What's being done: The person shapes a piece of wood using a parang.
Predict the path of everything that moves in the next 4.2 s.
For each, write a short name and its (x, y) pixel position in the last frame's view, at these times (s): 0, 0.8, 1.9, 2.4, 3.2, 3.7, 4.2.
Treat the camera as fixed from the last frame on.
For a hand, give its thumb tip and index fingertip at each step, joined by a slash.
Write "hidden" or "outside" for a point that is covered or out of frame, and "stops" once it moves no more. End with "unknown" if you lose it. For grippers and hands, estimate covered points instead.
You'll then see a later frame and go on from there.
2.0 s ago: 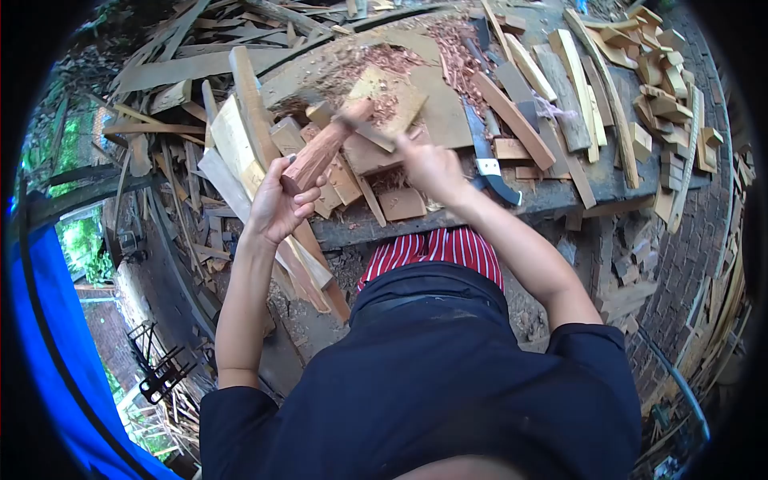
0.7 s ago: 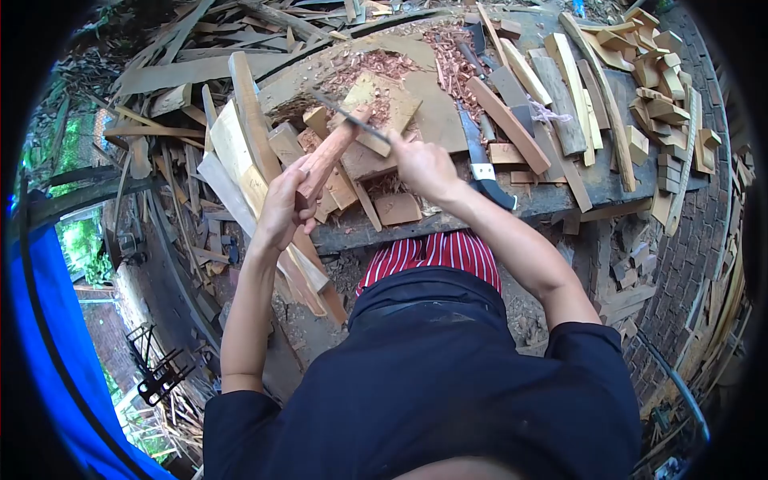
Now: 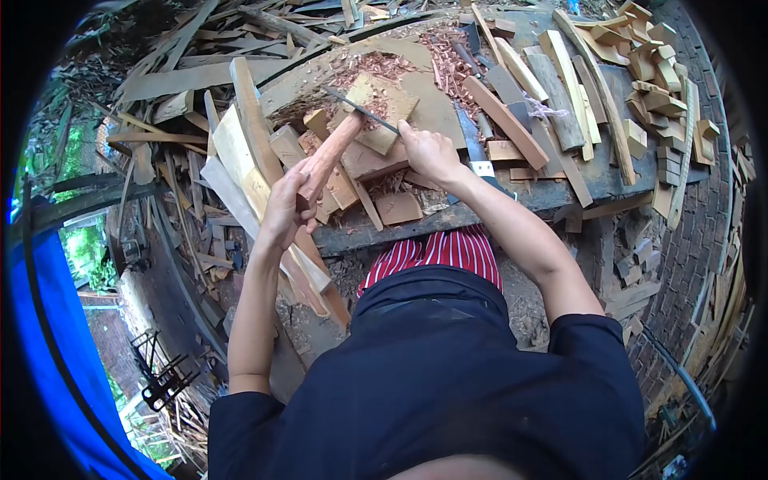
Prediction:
parang with dark narrow blade: (368, 114) (377, 112) (335, 129) (317, 152) (378, 110) (373, 111) (357, 112)
left hand: (304, 174)/(317, 156) (322, 184)/(322, 164) (314, 174)/(311, 155) (317, 174)/(316, 162) (317, 174)/(311, 156) (308, 178)/(316, 163) (295, 167)/(327, 163)
right hand: (412, 140)/(411, 133) (416, 134)/(410, 125) (394, 159)/(384, 145) (390, 176)/(379, 161) (417, 137)/(411, 127) (418, 140)/(414, 129) (398, 143)/(401, 133)

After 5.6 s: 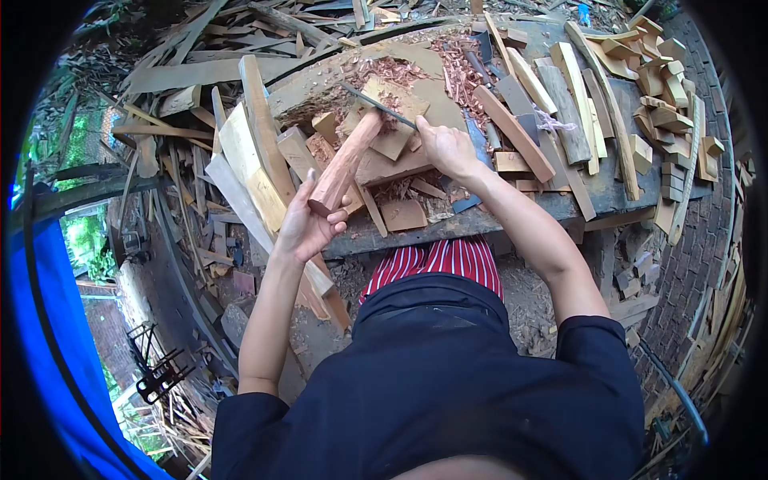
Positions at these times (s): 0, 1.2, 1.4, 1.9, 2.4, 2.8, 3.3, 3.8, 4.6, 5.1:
reddish wooden handle piece: (346, 160) (337, 159) (336, 153) (332, 157) (326, 154) (328, 153) (327, 154) (323, 152) (319, 159) (325, 167)
parang with dark narrow blade: (384, 108) (364, 123) (324, 153) (348, 137) (342, 129) (360, 132) (332, 143) (343, 125) (347, 115) (334, 155)
left hand: (313, 175)/(345, 179) (308, 170)/(341, 171) (306, 165)/(339, 165) (301, 172)/(334, 171) (296, 169)/(326, 169) (300, 162)/(333, 160) (299, 167)/(331, 170) (293, 166)/(326, 168) (298, 174)/(326, 165) (296, 184)/(326, 180)
right hand: (427, 134)/(424, 123) (412, 155)/(403, 137) (395, 182)/(386, 168) (401, 162)/(392, 149) (396, 162)/(388, 148) (407, 157)/(400, 142) (397, 168)/(388, 154) (400, 154)/(392, 141) (396, 140)/(390, 125) (393, 175)/(387, 165)

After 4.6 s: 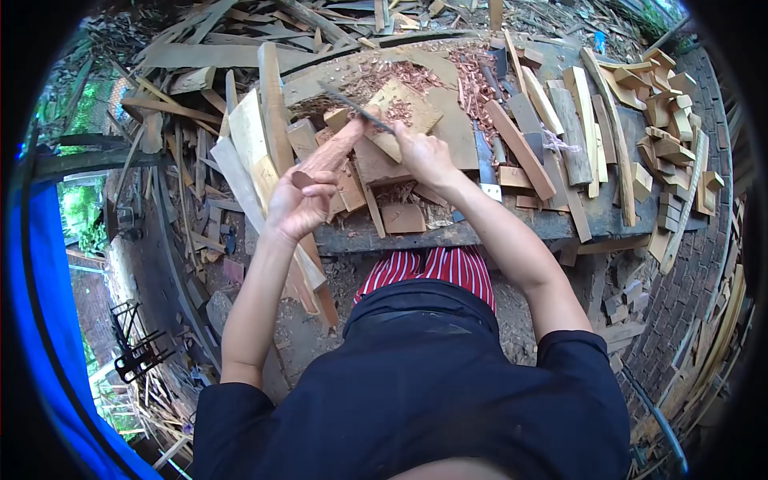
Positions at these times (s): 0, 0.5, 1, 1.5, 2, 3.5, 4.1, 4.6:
parang with dark narrow blade: (362, 112) (346, 149) (359, 124) (358, 138) (351, 139) (390, 123) (384, 115) (366, 132)
left hand: (309, 162)/(338, 156) (305, 172)/(335, 172) (304, 167)/(334, 165) (313, 163)/(340, 169) (308, 161)/(334, 166) (308, 158)/(336, 163) (296, 152)/(327, 154) (300, 152)/(331, 155)
right hand: (407, 141)/(403, 127) (402, 175)/(397, 165) (408, 157)/(402, 143) (413, 173)/(407, 159) (412, 174)/(402, 157) (427, 152)/(422, 141) (422, 148)/(420, 134) (411, 162)/(407, 148)

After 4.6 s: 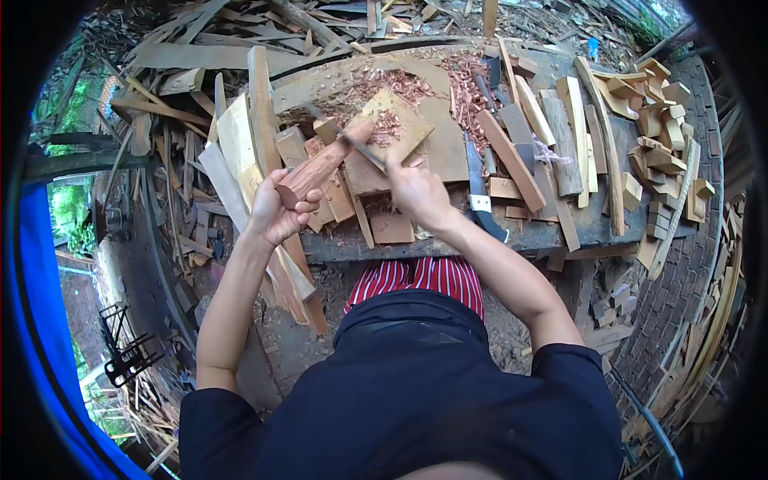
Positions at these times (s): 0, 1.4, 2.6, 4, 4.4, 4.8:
reddish wooden handle piece: (324, 162) (351, 153) (349, 144) (348, 151) (346, 166) (338, 168)
parang with dark narrow blade: (356, 145) (336, 150) (366, 140) (398, 132) (395, 130) (317, 183)
left hand: (290, 167)/(321, 170) (340, 188)/(336, 165) (333, 167)/(330, 149) (340, 175)/(335, 158) (316, 177)/(350, 181) (306, 179)/(331, 195)
right hand: (402, 177)/(398, 162) (395, 190)/(391, 178) (418, 183)/(413, 168) (432, 164)/(429, 153) (421, 166)/(428, 159) (388, 222)/(376, 199)

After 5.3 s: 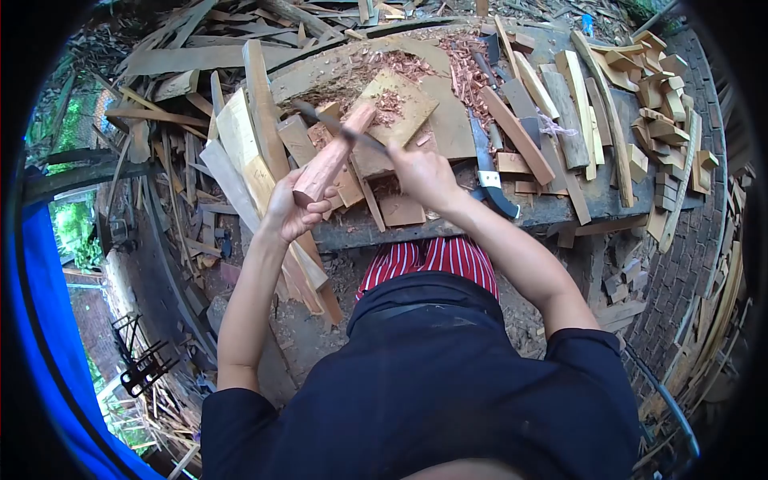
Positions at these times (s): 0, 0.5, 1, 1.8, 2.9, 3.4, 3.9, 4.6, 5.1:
parang with dark narrow blade: (346, 130) (347, 119) (322, 141) (364, 123) (369, 119) (358, 126) (372, 127) (353, 125) (365, 128)
left hand: (305, 167)/(331, 172) (296, 148)/(327, 155) (297, 146)/(327, 155) (300, 141)/(330, 148) (300, 148)/(333, 141) (307, 142)/(331, 145) (305, 141)/(335, 144) (305, 138)/(341, 140) (304, 143)/(340, 146)
right hand: (402, 161)/(397, 151) (397, 155)/(391, 142) (393, 177)/(382, 160) (415, 157)/(409, 145) (417, 153)/(411, 141) (414, 168)/(407, 154) (423, 158)/(414, 144) (411, 163)/(401, 145) (418, 159)/(410, 143)

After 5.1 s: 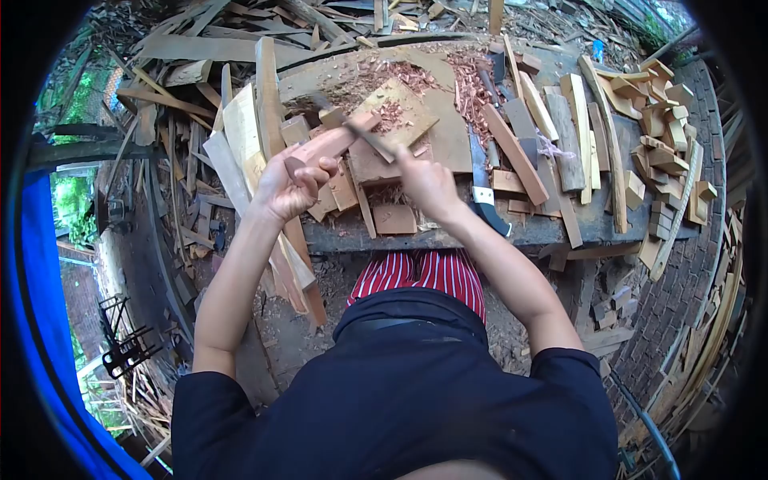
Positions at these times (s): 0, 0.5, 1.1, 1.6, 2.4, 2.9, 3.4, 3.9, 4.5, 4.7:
reddish wooden handle piece: (330, 144) (341, 153) (336, 149) (337, 148) (352, 133) (350, 131) (352, 123) (351, 121) (344, 115) (354, 115)
parang with dark narrow blade: (364, 134) (349, 137) (378, 118) (397, 112) (369, 119) (360, 112) (339, 120) (398, 116) (364, 120) (391, 113)
left hand: (304, 143)/(337, 149) (316, 148)/(342, 158) (311, 144)/(338, 152) (314, 146)/(338, 156) (344, 156)/(333, 141) (339, 151)/(333, 141) (342, 138)/(335, 131) (340, 131)/(334, 128) (330, 111)/(332, 118) (348, 117)/(342, 116)
right hand: (413, 169)/(407, 152) (408, 177)/(404, 164) (423, 158)/(418, 139) (432, 148)/(432, 135) (414, 163)/(409, 143) (403, 161)/(399, 142) (401, 173)/(395, 149) (426, 150)/(424, 134) (409, 164)/(404, 143) (423, 148)/(415, 126)

